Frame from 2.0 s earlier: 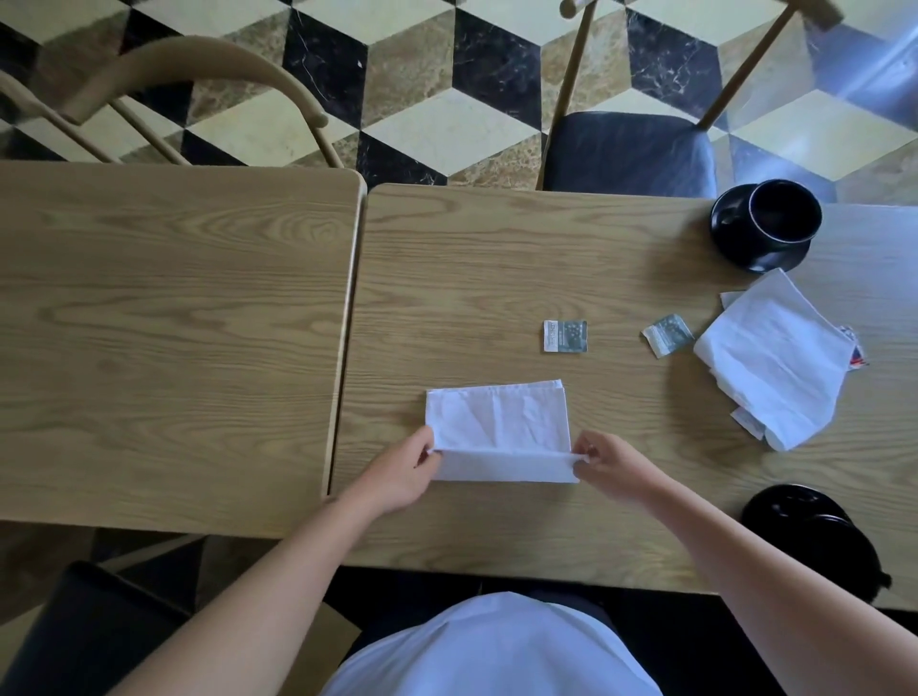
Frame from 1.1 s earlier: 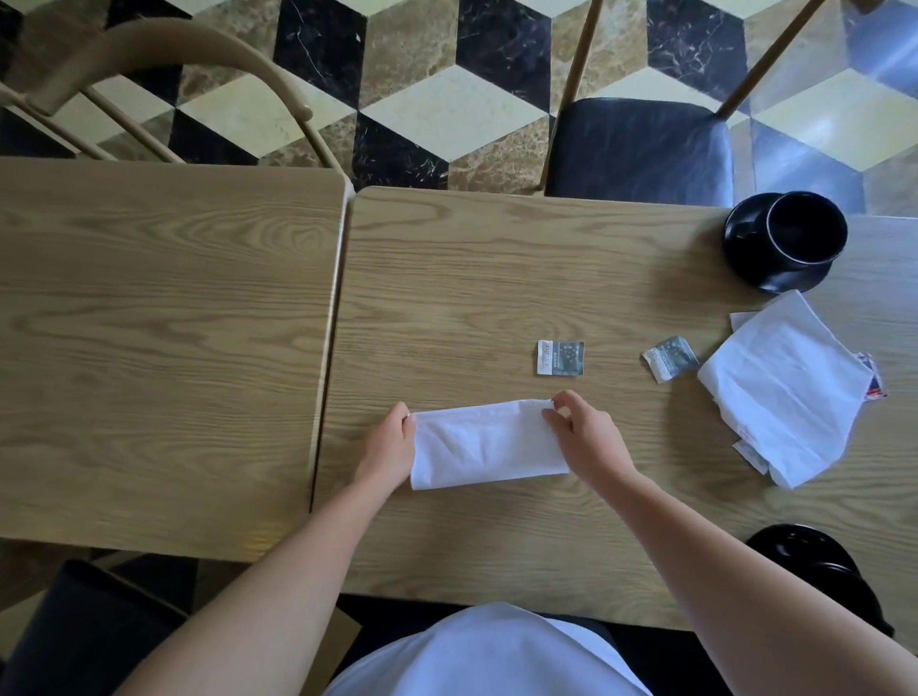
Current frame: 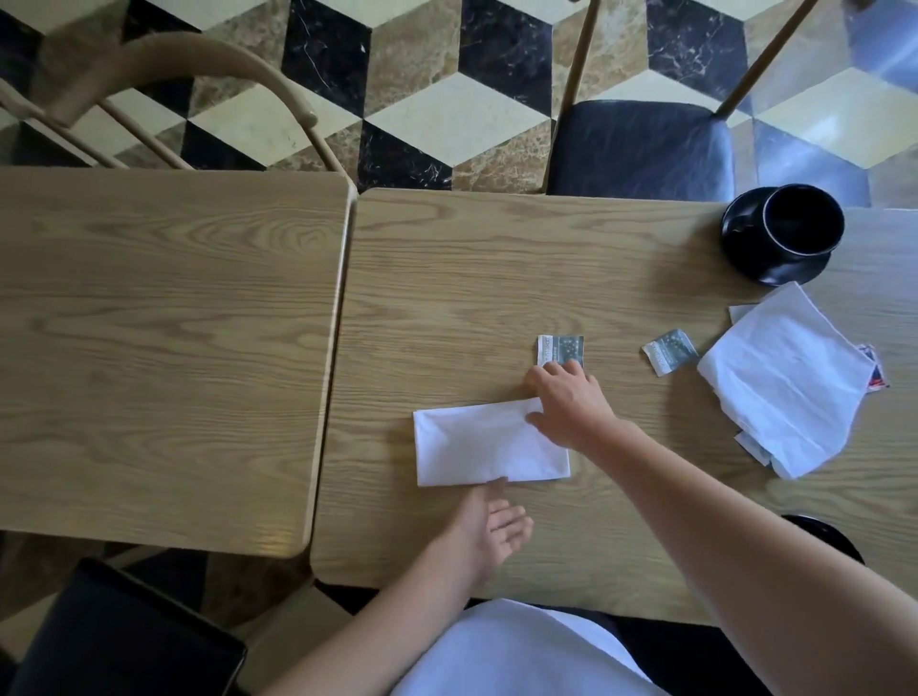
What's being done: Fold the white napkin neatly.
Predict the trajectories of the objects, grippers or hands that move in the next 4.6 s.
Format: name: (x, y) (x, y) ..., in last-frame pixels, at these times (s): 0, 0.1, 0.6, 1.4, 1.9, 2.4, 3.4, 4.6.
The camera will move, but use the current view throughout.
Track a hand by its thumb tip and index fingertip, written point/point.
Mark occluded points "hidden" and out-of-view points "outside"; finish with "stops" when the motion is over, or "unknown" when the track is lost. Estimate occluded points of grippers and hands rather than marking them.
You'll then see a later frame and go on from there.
white cloth napkin: (489, 443) (490, 445) (492, 468) (477, 509) (474, 515) (479, 484) (479, 475) (626, 602)
left hand: (513, 486)/(519, 506) (516, 482)/(521, 490) (465, 467)/(476, 461) (442, 514)/(448, 485) (445, 527)/(458, 516) (431, 532)/(464, 520) (444, 458)/(427, 476) (610, 529)/(592, 547)
right hand: (524, 414)/(529, 381) (524, 414)/(535, 391) (530, 500)/(532, 511) (494, 529)/(494, 523) (510, 544)/(506, 506) (518, 546)/(490, 524) (499, 460)/(524, 467) (677, 567)/(674, 609)

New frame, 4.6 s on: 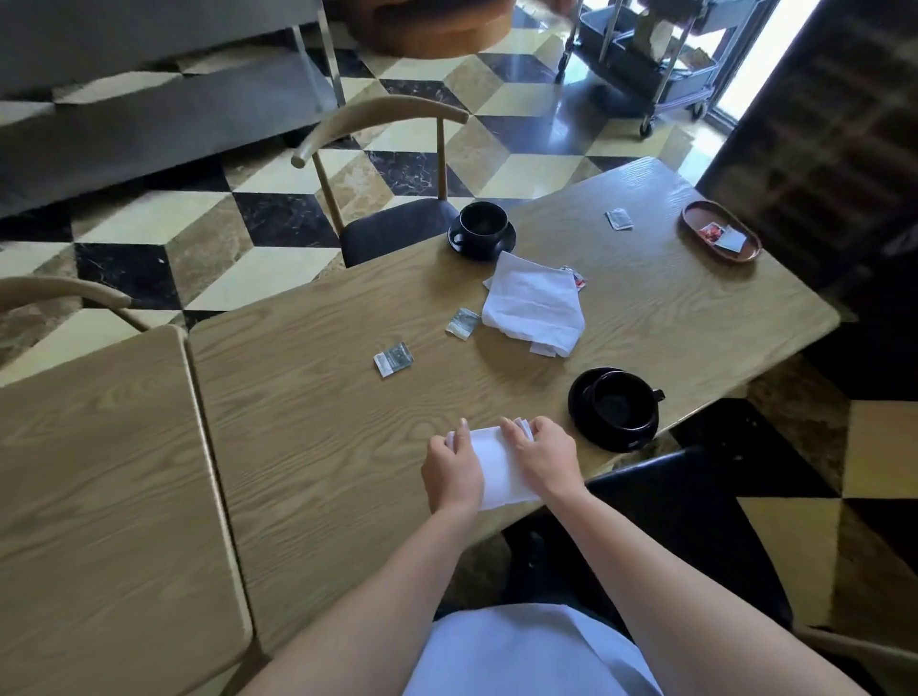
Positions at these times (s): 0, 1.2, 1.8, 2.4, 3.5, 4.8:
white cloth napkin: (496, 465) (528, 453) (536, 450) stops
white cloth napkin: (534, 303) (534, 303) (536, 292) (520, 276) (384, 407) (336, 389)
left hand: (456, 421)/(461, 448) (508, 447)/(491, 450) (546, 315)/(537, 315) (486, 216)/(482, 230) (150, 423)/(148, 441) (227, 538)/(241, 527)
right hand: (507, 418)/(526, 449) (555, 425)/(549, 414) (568, 327)/(572, 326) (584, 235)/(573, 237) (433, 306)/(442, 313) (470, 412)/(466, 415)

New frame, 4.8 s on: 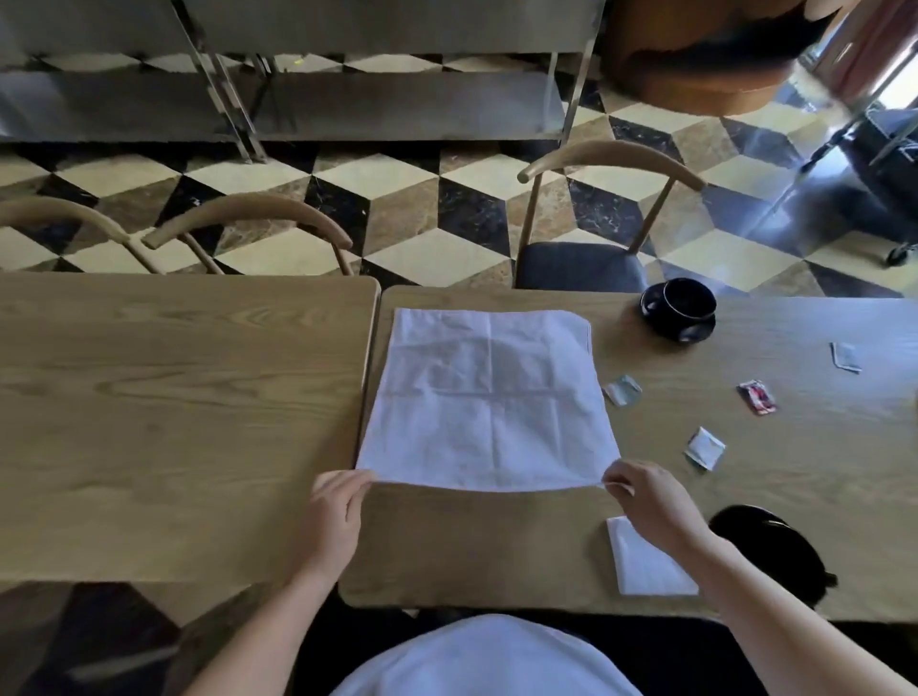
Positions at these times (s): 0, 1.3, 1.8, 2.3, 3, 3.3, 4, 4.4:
white cloth napkin: (491, 400) (499, 247) (496, 396) (495, 405) (491, 382) (488, 383) (488, 384) (492, 374)
left hand: (363, 486)/(375, 482) (357, 197)/(364, 202) (371, 457)/(377, 460) (373, 442)/(377, 453) (394, 341)/(387, 349) (394, 339)/(386, 342) (539, 427)/(543, 429) (484, 431)/(476, 407)
right hand: (610, 489)/(605, 490) (655, 236)/(659, 240) (625, 479)/(629, 480) (620, 457)/(628, 464) (583, 339)/(585, 345) (576, 337)/(577, 342) (565, 342)/(567, 331) (497, 406)/(486, 381)

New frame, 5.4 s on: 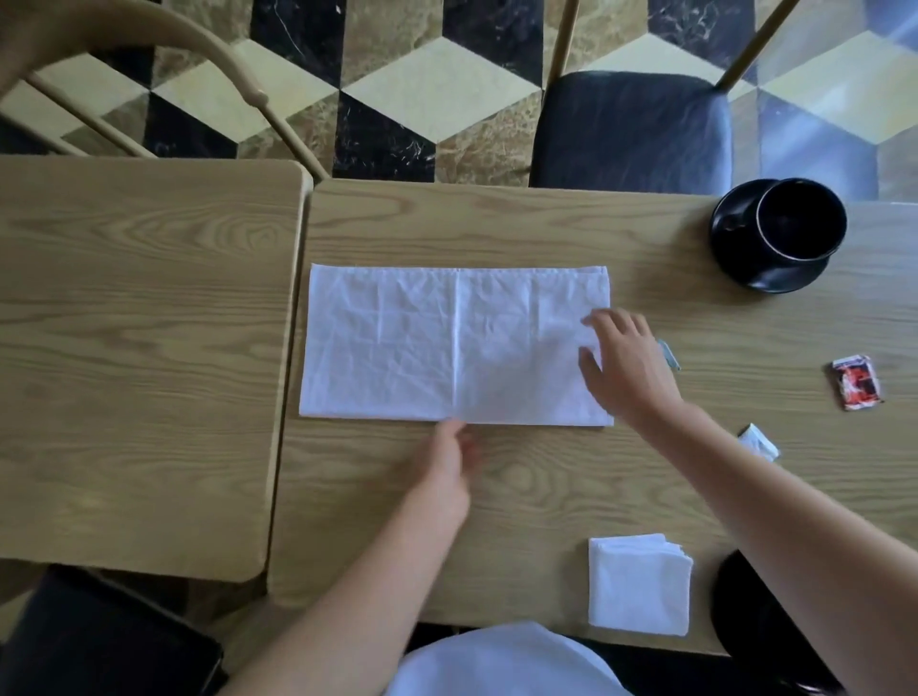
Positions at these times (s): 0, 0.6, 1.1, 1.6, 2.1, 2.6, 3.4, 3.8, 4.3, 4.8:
white cloth napkin: (456, 344) (459, 344) (438, 374) (393, 569) (449, 314) (434, 424) (453, 391) (467, 356) stops
left hand: (466, 423)/(469, 430) (579, 392)/(580, 385) (397, 426)/(381, 438) (176, 482)/(178, 512) (131, 41)/(186, 90) (348, 512)/(337, 519) (361, 384)/(368, 389) (396, 288)/(393, 297) (443, 388)/(446, 398) (387, 413)/(384, 422)
right hand: (586, 353)/(587, 326) (563, 293)/(566, 285) (556, 342)/(563, 343) (616, 485)/(659, 554) (720, 67)/(704, 107) (527, 517)/(534, 533) (541, 413)/(533, 408) (542, 297)/(549, 323) (481, 399)/(474, 402) (547, 429)/(542, 428)

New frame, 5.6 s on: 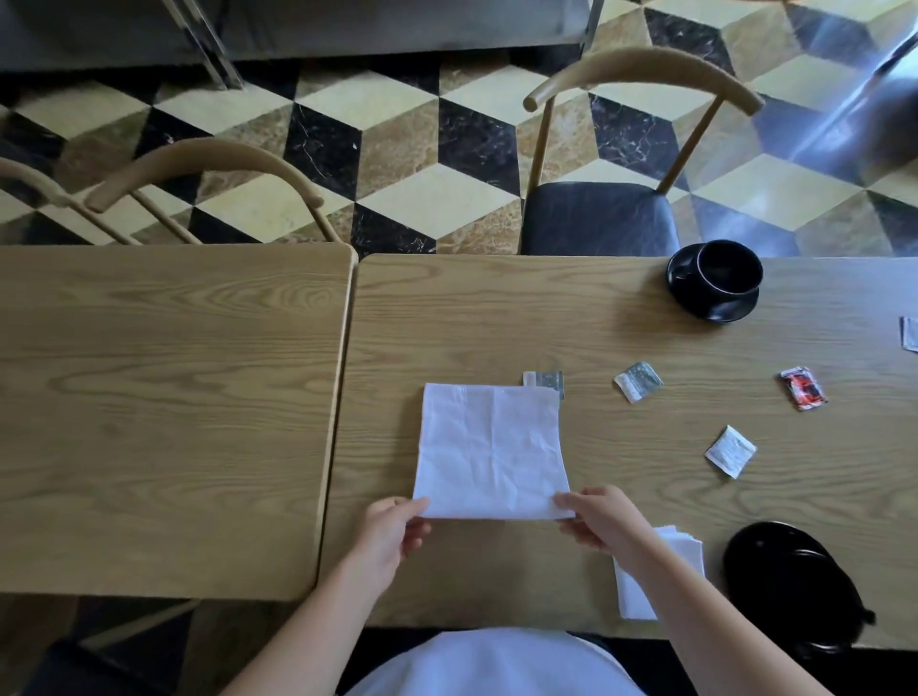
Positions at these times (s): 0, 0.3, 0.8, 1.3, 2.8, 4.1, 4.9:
white cloth napkin: (491, 452) (488, 461) (489, 439) (490, 438) (476, 413) (476, 470) (478, 465)
left hand: (428, 505)/(415, 509) (417, 503)/(409, 498) (433, 406)/(424, 418) (479, 479)/(478, 471) (457, 429)/(478, 404) (438, 511)/(465, 514) (443, 457)/(447, 468)
right hand: (555, 502)/(568, 509) (561, 501)/(577, 502) (557, 412)/(554, 425) (490, 490)/(485, 495) (486, 444)/(481, 437) (487, 502)/(483, 505) (503, 460)/(504, 463)

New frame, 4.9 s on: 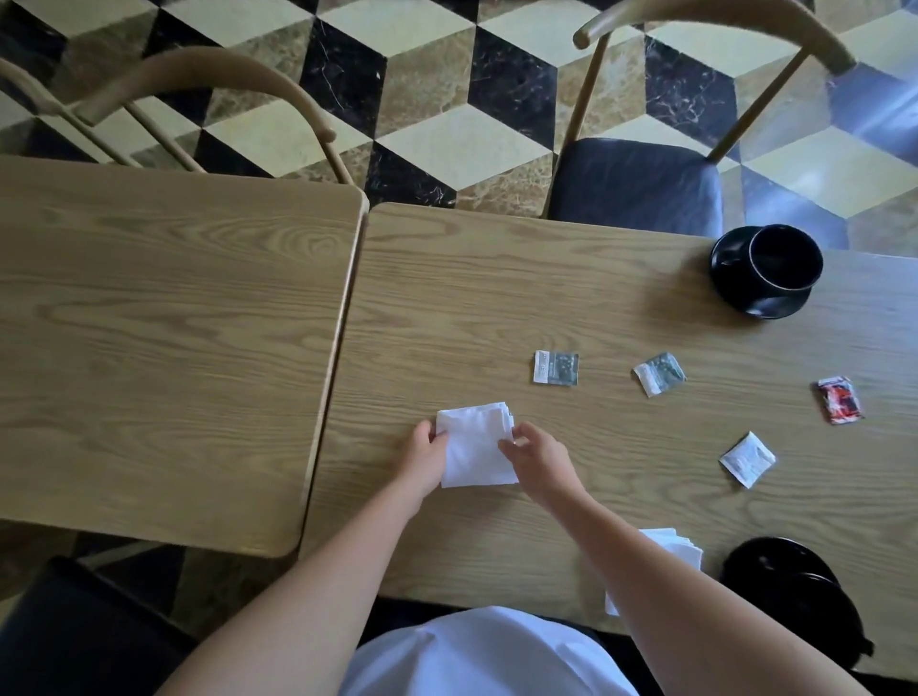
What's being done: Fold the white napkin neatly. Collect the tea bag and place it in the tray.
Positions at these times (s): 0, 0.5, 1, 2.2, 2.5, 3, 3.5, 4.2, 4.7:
white cloth napkin: (478, 445) (480, 447) (479, 441) (606, 455) (763, 445) (913, 370) (876, 288) (863, 299) (863, 299)
left hand: (442, 433)/(445, 444) (449, 438)/(438, 449) (471, 473)/(479, 412) (587, 462)/(592, 462) (745, 450)/(724, 446) (893, 385)/(883, 367) (852, 321)/(847, 313) (789, 378)/(792, 369) (753, 467)/(748, 457)
right hand: (505, 443)/(506, 446) (511, 448)/(520, 457) (493, 472)/(490, 419) (615, 487)/(625, 498) (789, 481)/(785, 481) outside (891, 309)/(893, 302) (871, 358)/(885, 353) (834, 406)/(858, 409)

